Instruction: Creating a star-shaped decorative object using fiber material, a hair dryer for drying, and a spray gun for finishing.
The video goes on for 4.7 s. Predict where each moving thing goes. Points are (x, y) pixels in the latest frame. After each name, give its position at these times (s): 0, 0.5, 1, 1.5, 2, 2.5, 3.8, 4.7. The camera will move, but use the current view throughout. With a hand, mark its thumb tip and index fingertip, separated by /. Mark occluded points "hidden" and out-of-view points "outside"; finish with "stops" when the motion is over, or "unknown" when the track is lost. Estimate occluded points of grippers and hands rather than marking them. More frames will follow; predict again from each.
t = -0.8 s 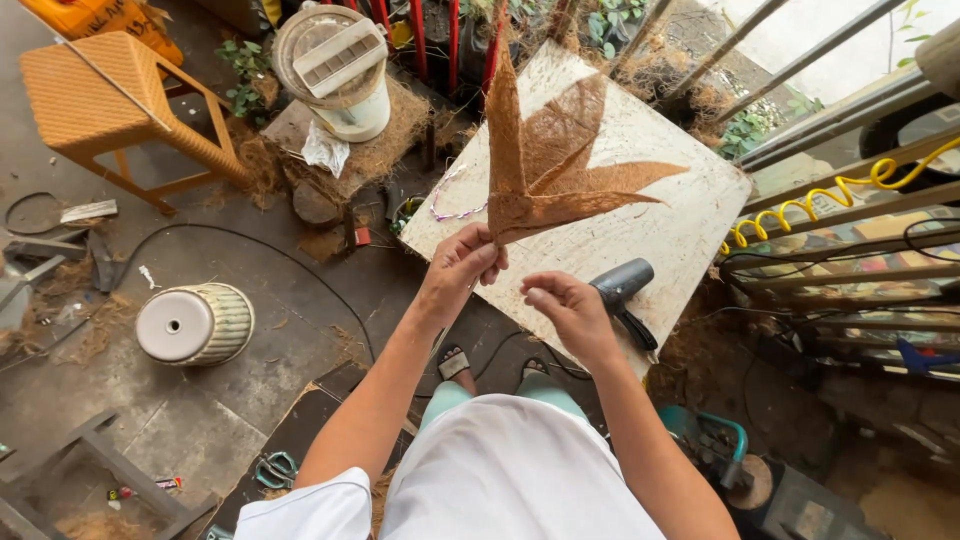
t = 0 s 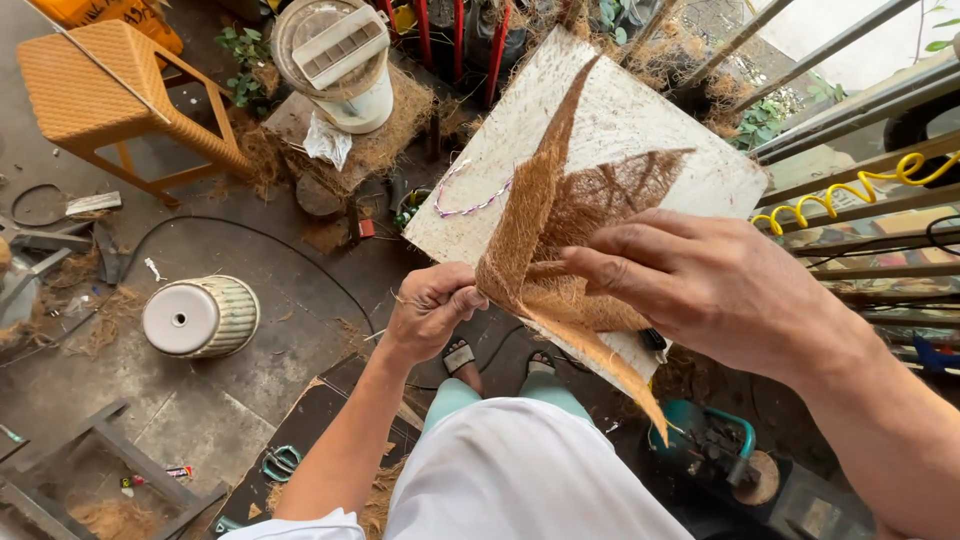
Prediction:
brown fiber star-shaped flower: (558, 247) (537, 308) (523, 333) (535, 380) (533, 395) (527, 399) (478, 203) (561, 80)
left hand: (478, 296)/(489, 298) (461, 321)/(478, 315) (446, 336)/(473, 324) (460, 348)/(467, 354) (458, 353)/(470, 360) (457, 353)/(477, 349) (434, 295)/(455, 293) (528, 196)/(533, 184)
right hand: (620, 272)/(565, 255) (594, 323)/(565, 283) (585, 376)/(558, 300) (540, 367)/(586, 386) (560, 368)/(507, 379) (569, 385)/(506, 378) (784, 183)/(810, 116) (608, 350)/(605, 327)

